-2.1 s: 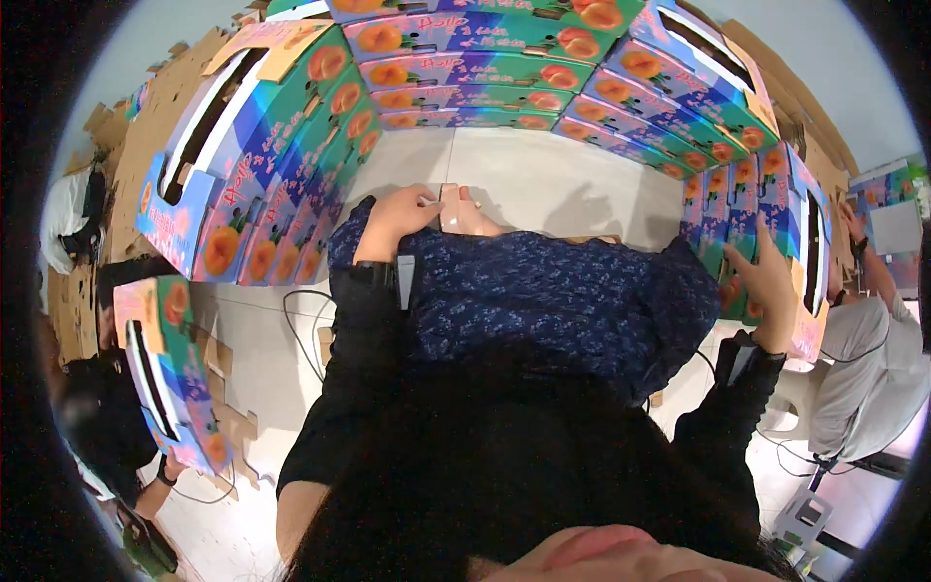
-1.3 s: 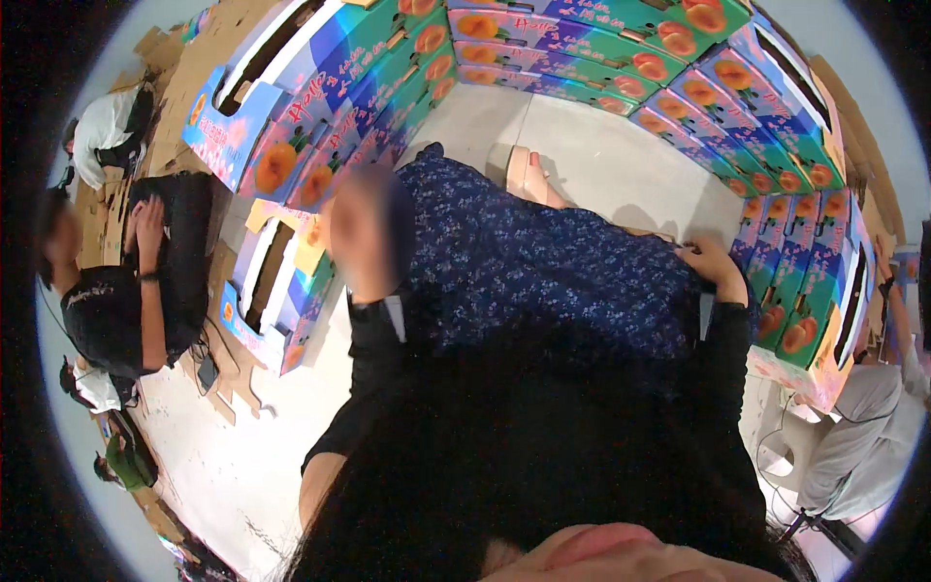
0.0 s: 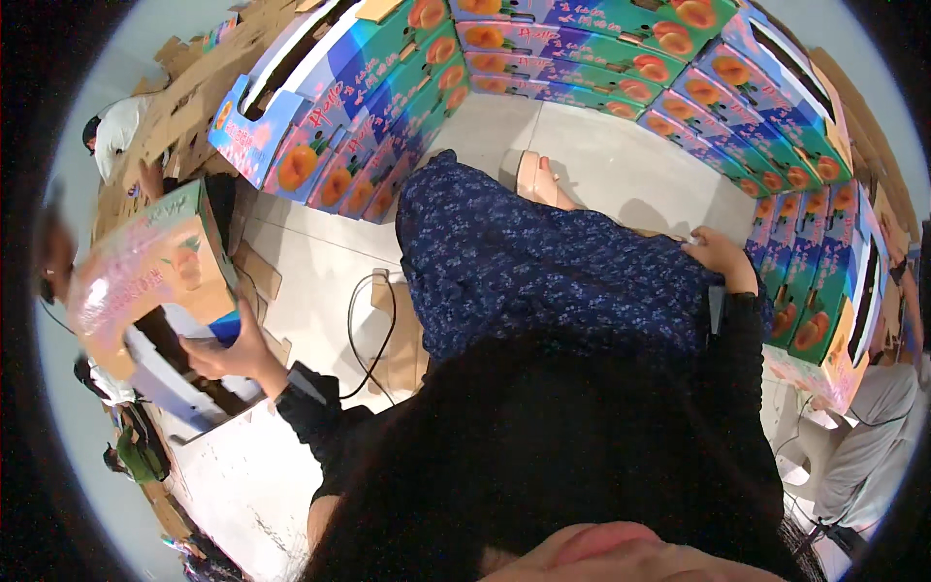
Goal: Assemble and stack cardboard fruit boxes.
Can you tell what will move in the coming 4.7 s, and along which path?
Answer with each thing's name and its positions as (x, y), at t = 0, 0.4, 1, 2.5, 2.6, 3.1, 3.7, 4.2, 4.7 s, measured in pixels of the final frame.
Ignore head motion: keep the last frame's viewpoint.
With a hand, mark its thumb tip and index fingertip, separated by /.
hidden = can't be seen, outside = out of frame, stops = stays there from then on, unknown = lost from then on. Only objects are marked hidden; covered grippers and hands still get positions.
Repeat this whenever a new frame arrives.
peach-print cardboard box with blue and orange end flaps: (163, 313) (169, 245) (327, 168) (646, 159) (650, 165) (628, 170) (620, 170) (614, 168) (604, 172)
left hand: (237, 286)/(182, 334) (256, 246)/(182, 217) (375, 270)/(408, 190) outside (585, 18)/outside (613, 74)/outside (559, 100)/outside (557, 48)/outside (545, 68)/outside
right hand: (684, 247)/(692, 234) (679, 237)/(685, 221) (655, 175)/(659, 72) (740, 186)/(721, 156) (742, 188)/(722, 156) (800, 182)/(778, 145) (760, 157)/(740, 127) (779, 154)/(754, 122) (772, 151)/(731, 116)

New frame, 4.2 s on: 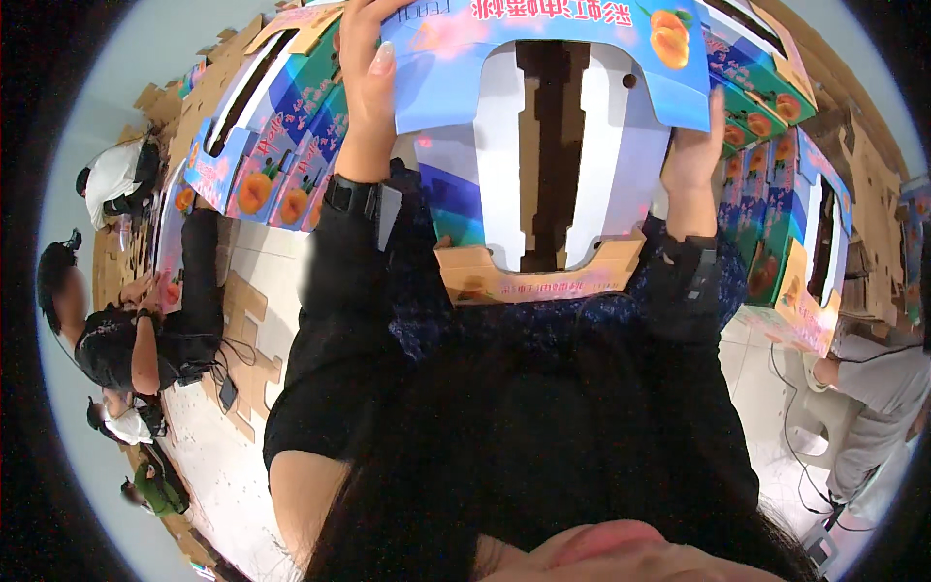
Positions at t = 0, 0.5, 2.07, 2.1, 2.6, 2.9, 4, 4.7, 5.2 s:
peach-print cardboard box with blue and orange end flaps: (543, 145) (531, 151) (536, 154) (536, 154) (543, 154) (551, 151) (559, 157) (393, 145) (510, 130)
left hand: (391, 44)/outside (406, 63)/outside (390, 109)/(396, 70) (395, 109)/(404, 77) (416, 108)/(414, 57) (411, 111)/(422, 53) (446, 110)/(442, 64) (274, 213)/(286, 177) (327, 185)/(371, 145)
right hand: (713, 92)/(684, 68) (698, 88)/(654, 67) (677, 117)/(670, 72) (678, 118)/(671, 73) (670, 108)/(666, 77) (680, 105)/(671, 82) (692, 113)/(671, 91) (618, 195)/(591, 139) (700, 231)/(677, 191)

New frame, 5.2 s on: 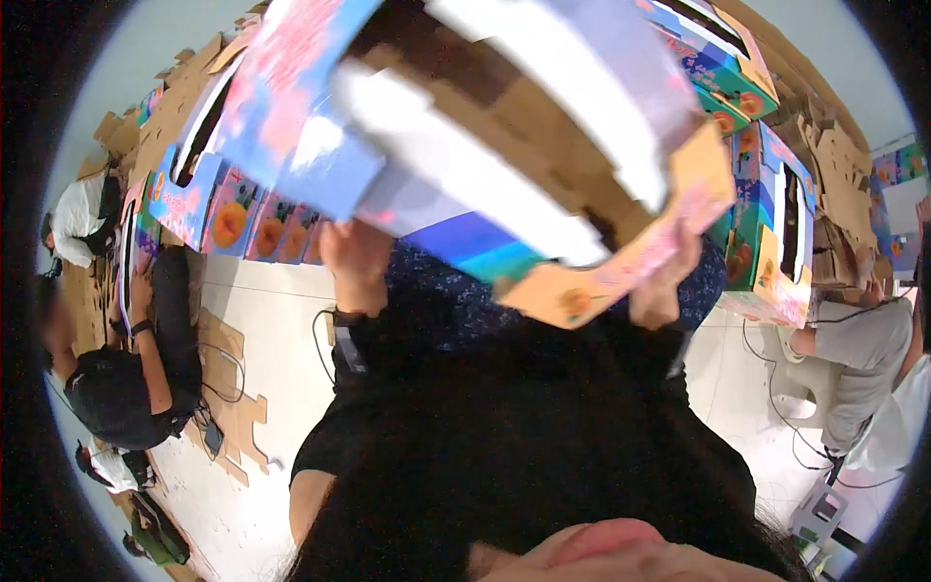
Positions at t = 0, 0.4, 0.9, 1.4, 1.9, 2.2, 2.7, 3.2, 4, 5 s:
peach-print cardboard box with blue and orange end flaps: (487, 145) (817, 187) (793, 211) (797, 215) (793, 208) (793, 208) (793, 208) (793, 208) (793, 208) hidden
peach-print cardboard box with blue and yellow end flaps: hidden (443, 8) hidden hidden hidden hidden outside outside outside (532, 25)
left hand: (314, 214)/(352, 169) (393, 189)/(442, 150) (416, 181)/(441, 155) (414, 183)/(437, 161) (424, 176)/(446, 163) (418, 177)/(439, 165) (398, 163)/(436, 158) (417, 157)/(454, 160) (431, 162)/(464, 167) (456, 177)/(471, 178)
right hand: (676, 228)/(650, 192) (837, 325)/(830, 299) (817, 305)/(819, 298) (804, 304)/(822, 305) (853, 296)/(868, 305) (762, 134)/(778, 111) outside outside (608, 28)/(584, 18) (607, 109)/(647, 83)

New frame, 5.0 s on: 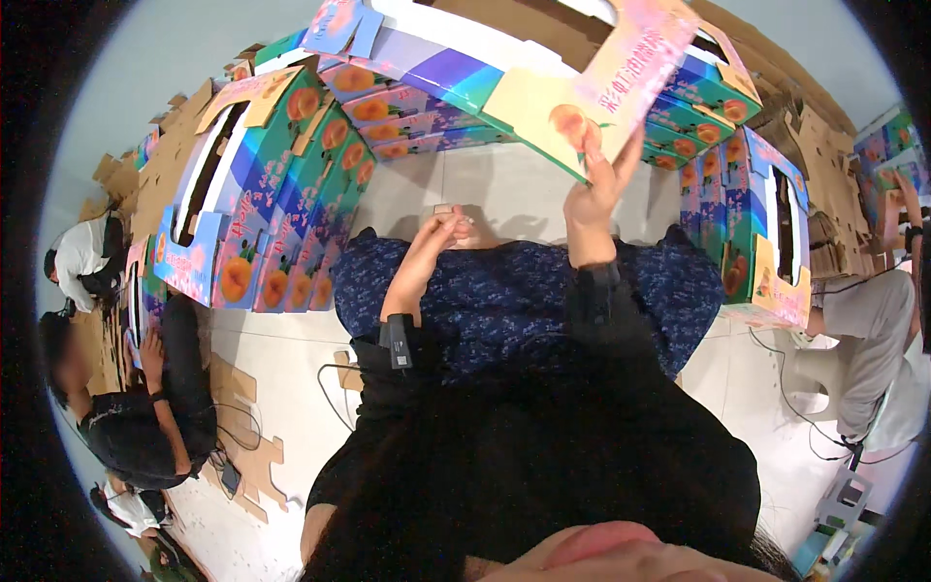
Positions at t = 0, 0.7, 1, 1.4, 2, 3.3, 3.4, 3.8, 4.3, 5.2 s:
peach-print cardboard box with blue and yellow end flaps: (509, 65) (798, 184) (836, 219) (807, 230) (795, 219) (784, 233) stops
peach-print cardboard box with blue and pink end flaps: (143, 303) (143, 303) (143, 303) (143, 303) (143, 303) (143, 303) (266, 362) (261, 404) (215, 454) (337, 266)
left hand: (450, 220)/(465, 219) (456, 236)/(465, 230) (457, 235)/(465, 231) (456, 235)/(465, 230) (464, 239)/(470, 232) (293, 346)/(256, 327) (299, 342)/(256, 326) (285, 363)/(250, 379) (187, 421)/(164, 441) (392, 308)/(398, 259)
right hand: (591, 142)/(630, 109) (816, 320)/(820, 282) (825, 333)/(831, 301) (811, 304)/(812, 304) (806, 285)/(808, 291) (605, 232)/(605, 218) (609, 228)/(608, 217) (621, 213)/(622, 208) (632, 203)/(635, 186) (444, 304)/(465, 184)

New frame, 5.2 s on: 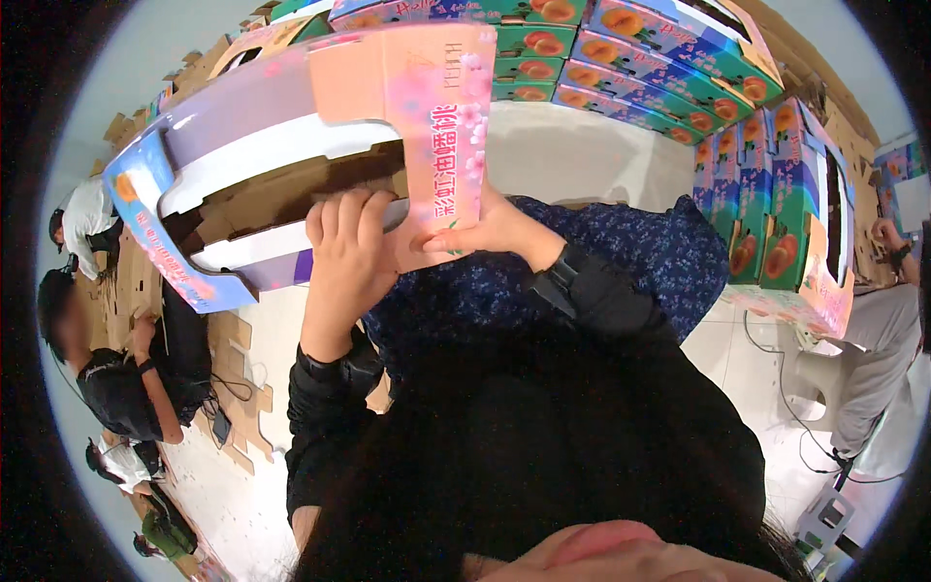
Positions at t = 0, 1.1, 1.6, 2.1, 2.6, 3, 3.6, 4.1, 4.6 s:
peach-print cardboard box with blue and pink end flaps: (305, 175) (841, 167) (852, 218) (848, 219) (844, 218) (840, 208) stops
left hand: (379, 247)/(386, 194) (355, 234)/(350, 239) (424, 206)/(421, 210) (432, 217)/(427, 216) (449, 216)/(440, 215) (455, 228)/(448, 223) (465, 206)/(467, 198) (458, 187)/(458, 191) (464, 192)/(465, 187)
right hand: (433, 247)/(465, 129) (779, 261)/(836, 276) (861, 306)/(862, 280) (857, 314)/(851, 303) (861, 315)/(856, 300) (844, 302)/(863, 314) (596, 204)/(578, 162) (569, 164)/(574, 167) (571, 161)/(611, 101)

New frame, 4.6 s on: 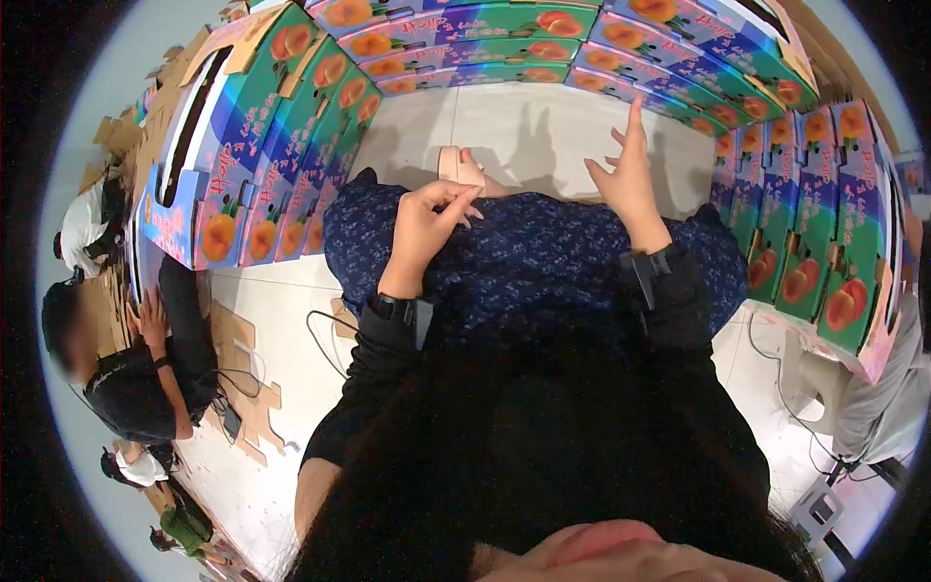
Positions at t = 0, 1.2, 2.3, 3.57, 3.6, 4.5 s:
left hand: (472, 194)/(473, 187) (334, 134)/(261, 114) (255, 126)/(199, 121) (256, 121)/(203, 115) (256, 121)/(202, 115) (235, 236)/(192, 258)
right hand: (590, 159)/(638, 96) (576, 173)/(584, 117) (567, 192)/(566, 167) (566, 207)/(567, 182) (566, 208)/(567, 182) (575, 207)/(579, 182)

